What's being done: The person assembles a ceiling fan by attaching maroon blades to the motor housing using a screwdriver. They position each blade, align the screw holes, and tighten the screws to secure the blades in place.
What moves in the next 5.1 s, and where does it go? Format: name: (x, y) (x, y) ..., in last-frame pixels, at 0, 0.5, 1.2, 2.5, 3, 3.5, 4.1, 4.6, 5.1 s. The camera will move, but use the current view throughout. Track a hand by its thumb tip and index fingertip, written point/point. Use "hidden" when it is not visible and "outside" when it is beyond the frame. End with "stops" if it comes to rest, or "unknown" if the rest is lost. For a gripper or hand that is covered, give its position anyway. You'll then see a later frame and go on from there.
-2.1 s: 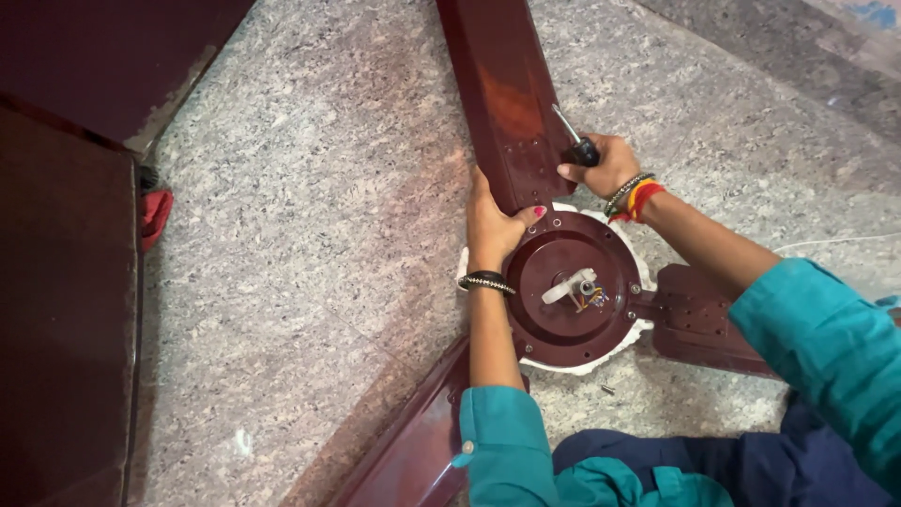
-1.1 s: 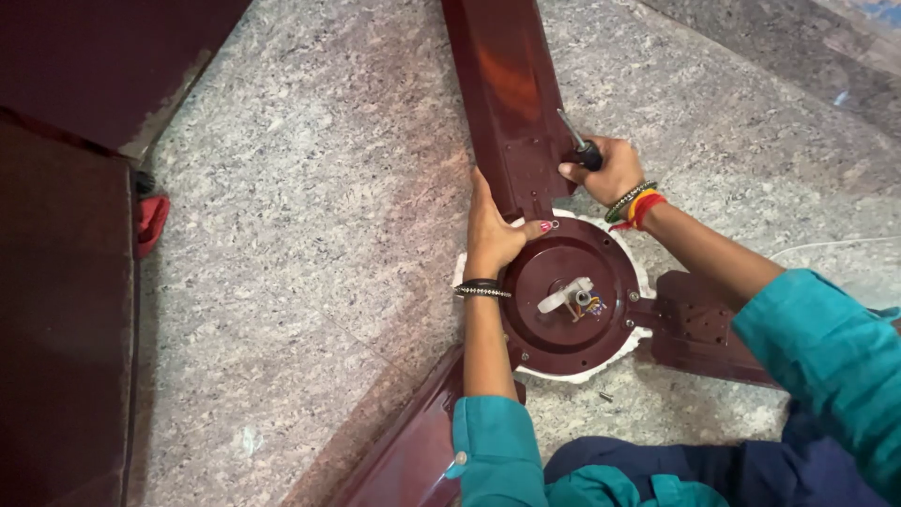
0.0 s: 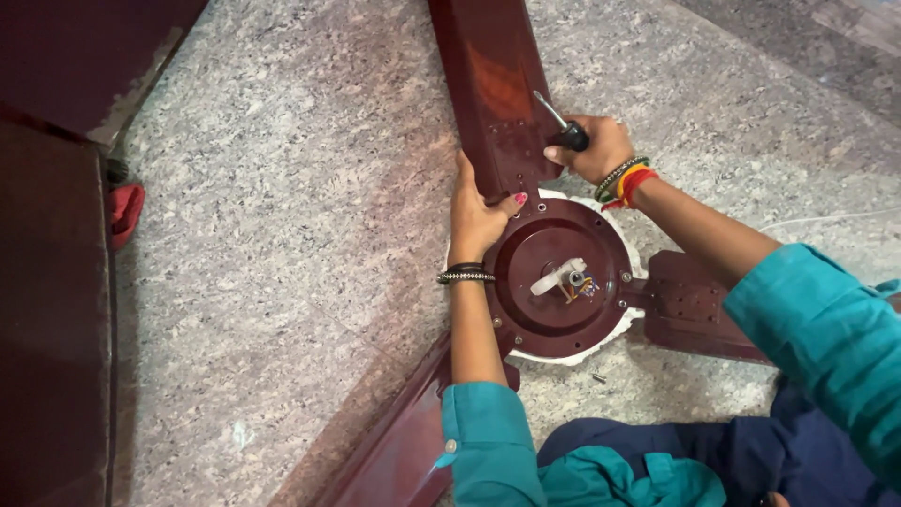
maroon fan blade: (494, 85) (499, 96) (503, 112) (501, 106) (504, 112) (505, 114) stops
black-handled screwdriver: (565, 128) (613, 149) (597, 390) (561, 176) (548, 183) (545, 198) (555, 188) (553, 191) (563, 199)
right hand: (550, 154)/(559, 143) (581, 155)/(594, 153) (620, 380)/(592, 358) (556, 202)/(551, 193) (547, 208)/(553, 193) (540, 218)/(549, 198) (544, 215)/(551, 193) (541, 220)/(551, 190) (545, 226)/(560, 201)

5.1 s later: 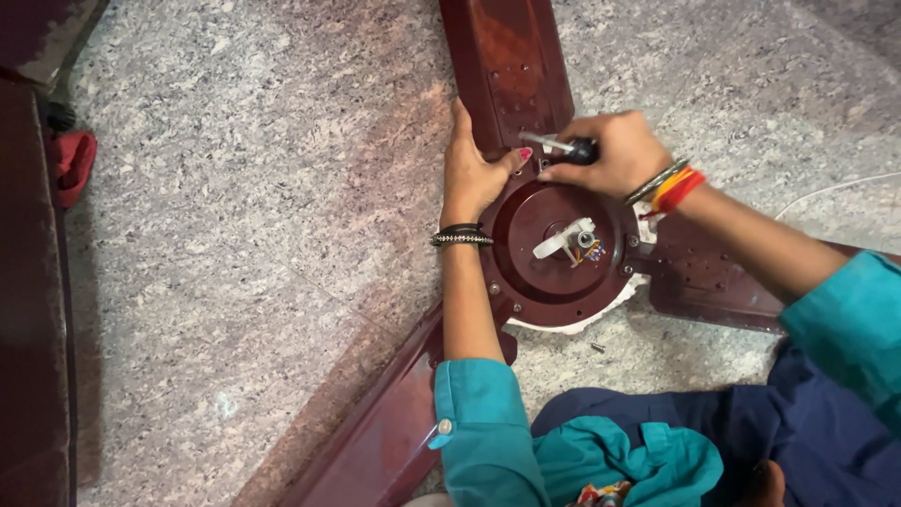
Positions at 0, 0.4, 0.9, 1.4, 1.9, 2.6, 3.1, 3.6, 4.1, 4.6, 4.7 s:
black-handled screwdriver: (569, 148) (574, 135) (561, 147) (549, 153) (551, 152) (582, 109) (563, 130) (569, 145) stops
left hand: (525, 151)/(453, 94) (528, 153)/(456, 95) (523, 156)/(456, 97) (523, 158)/(455, 97) (531, 156)/(456, 95) (525, 152)/(453, 97) (530, 152)/(455, 94) (522, 155)/(453, 99) (523, 155)/(453, 101) (528, 152)/(497, 107) (533, 163)/(526, 143)
right hand: (548, 179)/(565, 150) (567, 159)/(569, 140) (572, 167)/(554, 141) (558, 168)/(543, 143) (550, 174)/(548, 145) (569, 144)/(572, 114) (551, 156)/(553, 140) (552, 167)/(551, 147) (558, 174)/(552, 155) stops

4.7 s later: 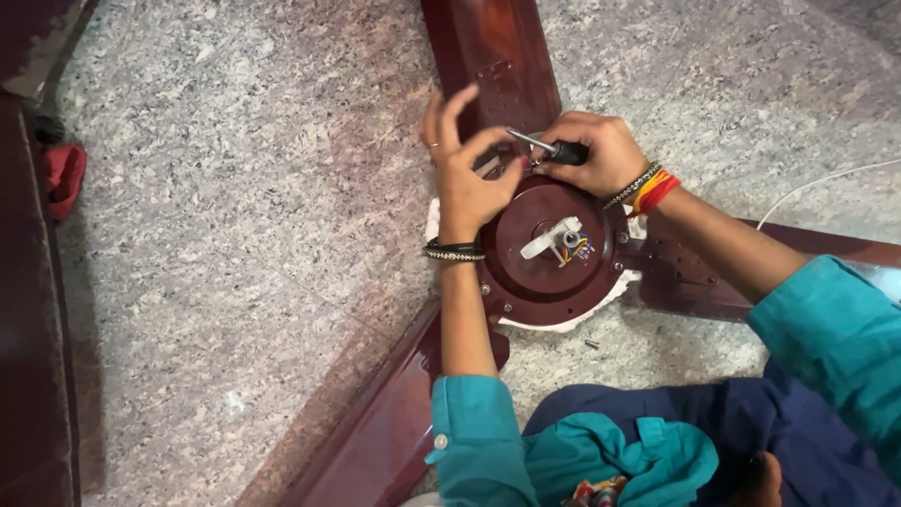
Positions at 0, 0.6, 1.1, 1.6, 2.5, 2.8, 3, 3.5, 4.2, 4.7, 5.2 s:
black-handled screwdriver: (555, 148) (557, 143) (572, 140) (587, 135) (599, 154) (593, 154) (585, 148) (575, 151) (561, 152) (585, 138) (642, 54)
left hand: (518, 160)/(510, 140) (529, 174)/(526, 154) (536, 177)/(531, 152) (511, 131)/(483, 101) (521, 130)/(439, 101) stops
right hand: (542, 170)/(539, 151) (558, 168)/(546, 137) (588, 169)/(575, 129) (602, 154)/(596, 120) (627, 168)/(611, 141) (624, 165)/(602, 146) (619, 158)/(594, 142) (609, 160)/(579, 147) (592, 154)/(555, 150) (615, 142)/(591, 127) (693, 55)/(688, 12)

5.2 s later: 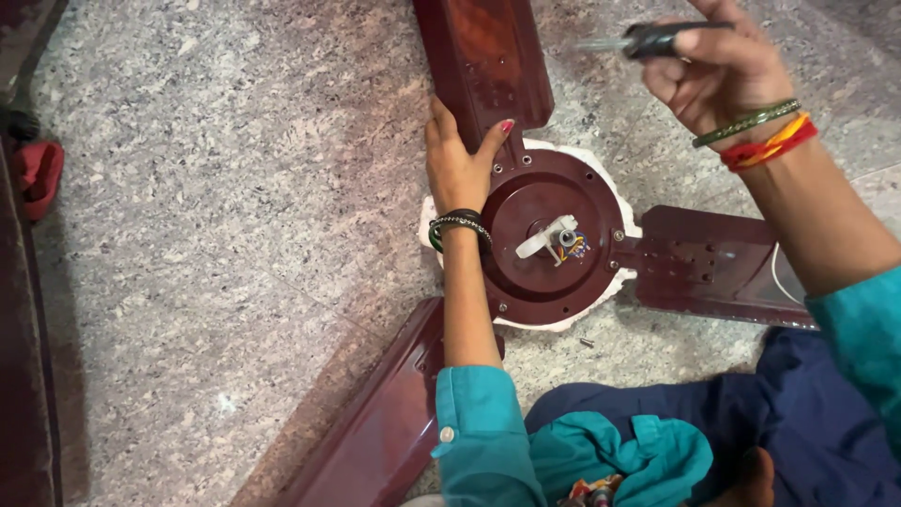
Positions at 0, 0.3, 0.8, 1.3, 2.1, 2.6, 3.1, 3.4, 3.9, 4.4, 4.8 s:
maroon fan blade: (481, 45) (478, 36) (467, 3) outside (476, 27) (472, 33) (470, 49) (472, 57) (480, 53) (472, 17) outside
black-handled screwdriver: (636, 42) (658, 89) (558, 127) (547, 128) (578, 136) (570, 134) (569, 135) (571, 133) (649, 247) (712, 304) (752, 340)
left hand: (509, 123)/(430, 94) (509, 123)/(428, 94) (503, 125)/(422, 96) (502, 126)/(421, 97) (506, 126)/(423, 92) (506, 125)/(420, 93) (510, 125)/(421, 94) (510, 125)/(422, 94) (513, 119)/(424, 90) (476, 99)/(428, 90) (472, 102)/(430, 88)
right hand: (689, 43)/outside (699, 35)/(694, 22) (546, 143)/(544, 134) (543, 143)/(537, 136) (544, 154)/(531, 146) (533, 157)/(524, 151) (533, 159)/(525, 152) (532, 159)/(525, 150) (606, 257)/(600, 239) (702, 426)/(681, 384) (785, 425)/(784, 365)

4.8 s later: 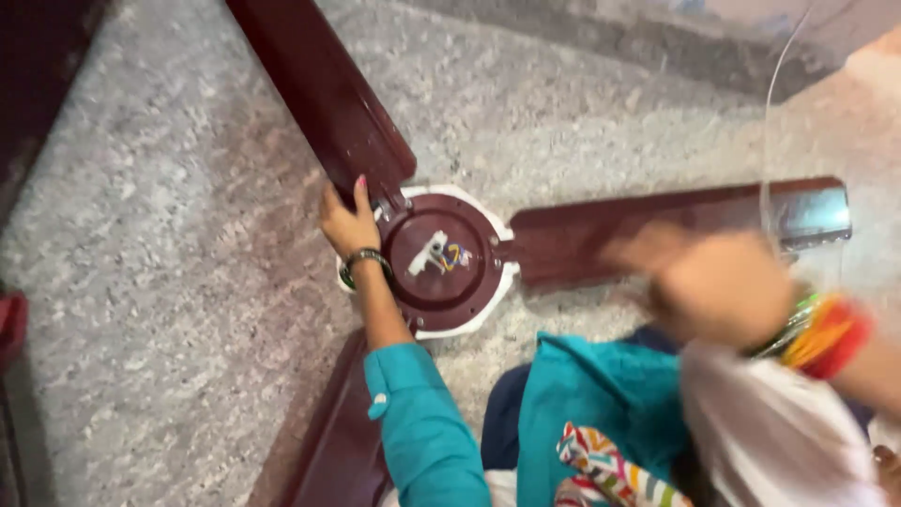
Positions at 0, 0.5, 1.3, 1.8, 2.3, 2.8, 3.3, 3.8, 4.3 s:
maroon fan blade: (321, 87) (292, 64) (294, 84) stops
black-handled screwdriver: (637, 276) (697, 297) (726, 350) hidden hidden hidden hidden hidden (630, 328)
left hand: (361, 178)/(329, 179) (337, 178)/(323, 175) (552, 431)/(529, 405) (538, 445)/(493, 427) (587, 475)/(548, 432) (585, 483)/(555, 441) (568, 437)/(539, 397) (577, 400)/(563, 382) (449, 290)/(441, 275)
right hand: (640, 316)/(627, 274) (637, 364)/(632, 340) (717, 373)/(679, 340) (690, 426)/(675, 358) (678, 377)/(660, 390) (748, 264)/(732, 249) (755, 260)/(737, 236) (690, 274)/(681, 257) (637, 337)/(610, 334)

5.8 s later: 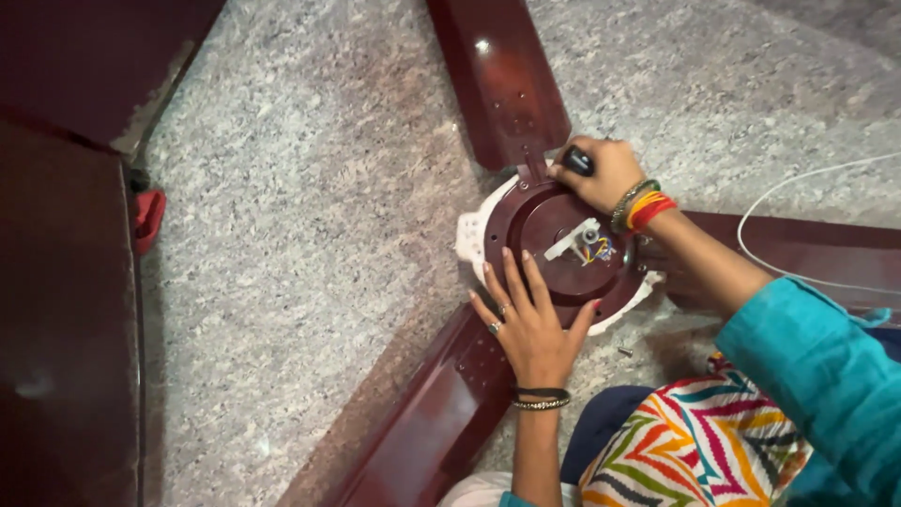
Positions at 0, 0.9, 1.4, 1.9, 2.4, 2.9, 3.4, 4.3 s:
maroon fan blade: (497, 68) (497, 68) (497, 68) (496, 87) (495, 97) (496, 107) (496, 114) (496, 118)
black-handled screwdriver: (577, 162) (578, 164) (564, 170) (561, 184) stops
small metal screw: (549, 169) hidden hidden hidden (538, 183) (536, 187) (533, 192) hidden
left hand: (595, 302)/(522, 254) (582, 302)/(524, 253) (498, 231)/(479, 208) (526, 183)/(479, 180) (524, 183)/(466, 175) stops
right hand: (550, 175)/(560, 162) (570, 174)/(572, 155) (563, 180)/(565, 156) (552, 189)/(552, 168) (548, 194)/(543, 173) (544, 194)/(539, 179) (541, 197)/(534, 182) (540, 203)/(545, 172)

